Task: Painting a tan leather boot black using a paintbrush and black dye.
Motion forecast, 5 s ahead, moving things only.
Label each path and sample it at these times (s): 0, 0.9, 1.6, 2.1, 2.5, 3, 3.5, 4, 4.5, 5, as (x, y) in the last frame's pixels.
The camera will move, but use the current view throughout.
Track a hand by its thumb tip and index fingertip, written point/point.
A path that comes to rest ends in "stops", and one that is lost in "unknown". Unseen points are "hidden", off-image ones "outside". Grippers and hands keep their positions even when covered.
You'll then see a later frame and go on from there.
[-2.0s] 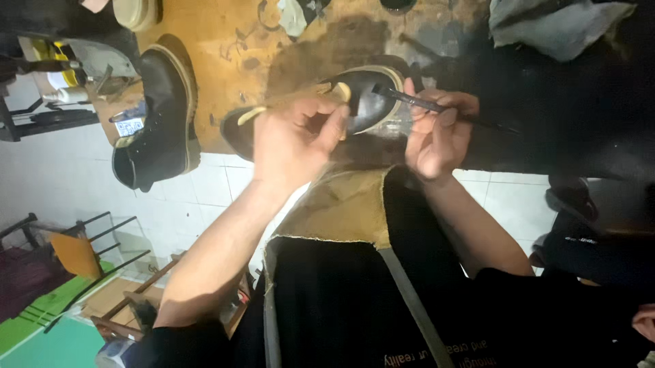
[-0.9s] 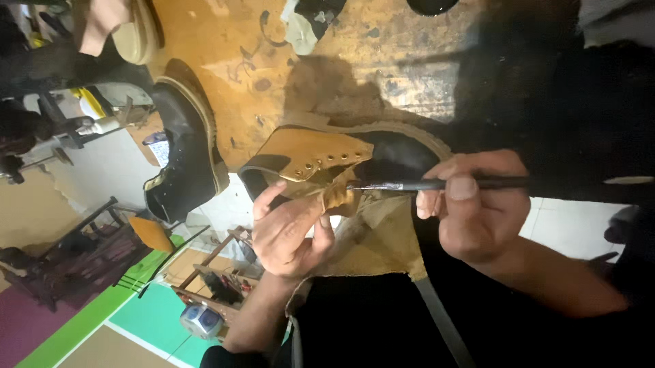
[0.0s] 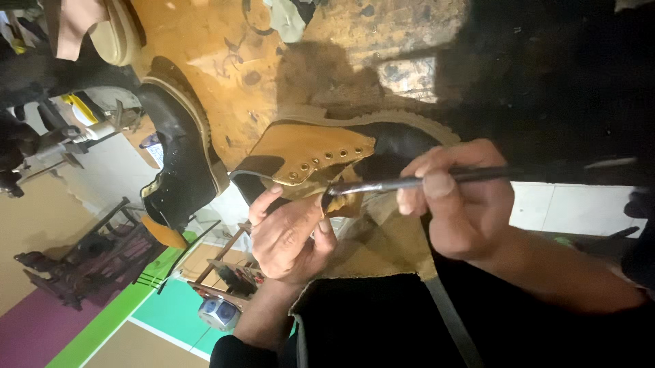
long black paintbrush: (479, 175) (492, 157) (503, 157) (500, 170) (502, 172) (499, 202) (636, 252) outside outside outside
tan and black leather boot: (343, 164) (344, 159) (344, 159) (343, 158) (344, 157) (349, 164) (336, 190) (300, 199) (312, 203) (339, 195)
left hand: (322, 215)/(330, 207) (320, 223)/(322, 218) (320, 220)/(325, 212) (320, 220)/(323, 213) (321, 223)/(326, 213) (318, 222)/(320, 213) (322, 217)/(327, 209) (310, 218)/(318, 215) (331, 222)/(328, 215) (334, 226)/(341, 200)
right hand: (429, 171)/(414, 179) (433, 159)/(427, 156) (430, 157)/(420, 161) (424, 164)/(408, 183) (425, 170)/(409, 184) (429, 184)/(411, 202) (584, 222)/(595, 207) outside outside outside

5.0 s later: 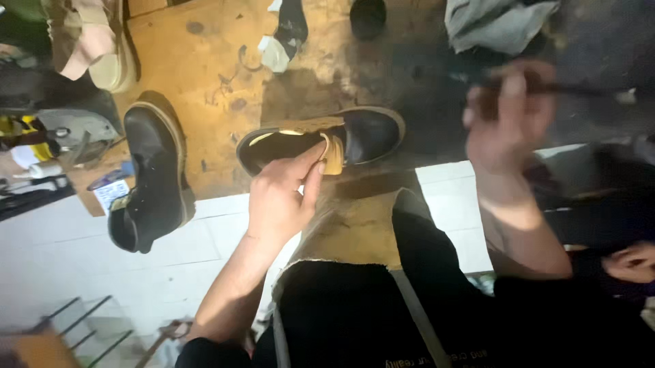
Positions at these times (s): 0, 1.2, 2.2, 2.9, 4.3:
long black paintbrush: (542, 88) (429, 181) (419, 199) (426, 169) (437, 167)
tan and black leather boot: (321, 141) (341, 135) stops
right hand: (513, 87)/(514, 78) (391, 172)/(389, 165) (388, 188)/(378, 184) (396, 162)/(381, 165) (399, 155)/(383, 165)

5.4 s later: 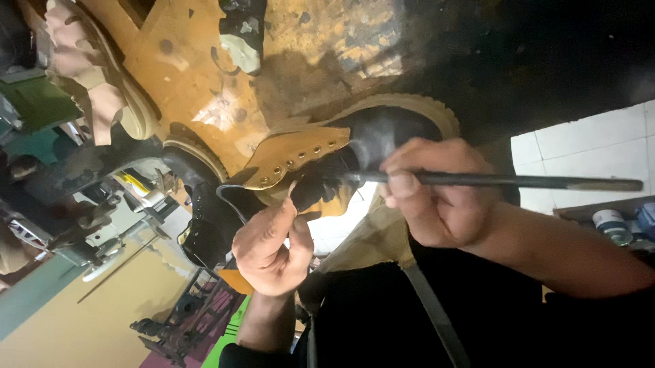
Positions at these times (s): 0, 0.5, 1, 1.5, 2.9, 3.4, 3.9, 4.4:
long black paintbrush: (485, 180) (482, 166) (489, 165) (484, 190) outside outside (576, 22) (435, 251)
tan and black leather boot: (336, 153) (335, 154) (337, 156) (335, 154) (267, 168) (257, 171) (294, 157) (309, 155)
left hand: (296, 218)/(292, 195) (295, 218)/(294, 198) (294, 217)/(295, 197) (291, 215)/(292, 198) (281, 209)/(276, 185) (261, 219)/(274, 197) (282, 212)/(289, 187) (291, 215)/(288, 189)
right hand: (394, 176)/(388, 201) (403, 166)/(397, 186) (405, 167)/(397, 179) (406, 179)/(393, 194) outside outside outside/(525, 6) (369, 231)/(375, 208)

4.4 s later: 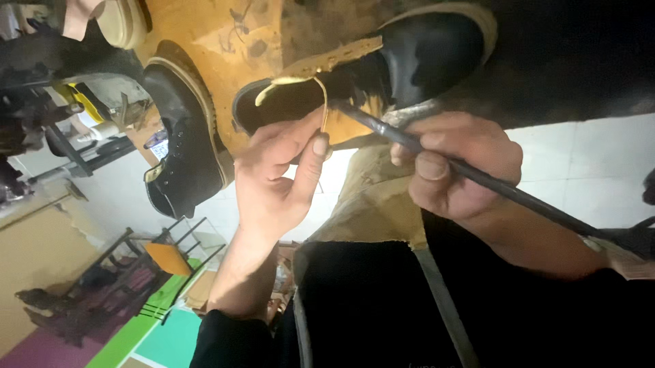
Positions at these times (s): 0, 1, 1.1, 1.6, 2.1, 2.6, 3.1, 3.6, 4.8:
long black paintbrush: (491, 183) (470, 215) (478, 214) (492, 189) (506, 191) outside outside outside (488, 195)
tan and black leather boot: (358, 80) (364, 85) (365, 85) (366, 81) (368, 79) (337, 77) (322, 76) (327, 71) (385, 105)
left hand: (321, 143)/(322, 115) (319, 147)/(320, 120) (320, 147)/(319, 121) (318, 146)/(317, 118) (316, 147)/(321, 119) (311, 140)/(320, 119) (301, 136)/(318, 119) (305, 133)/(324, 120) (322, 159)/(329, 131)
right hand: (424, 158)/(428, 140) (411, 183)/(403, 180) (425, 183)/(418, 170) (421, 164)/(407, 166) (439, 165)/(424, 165) outside outside outside (448, 161)/(423, 167)

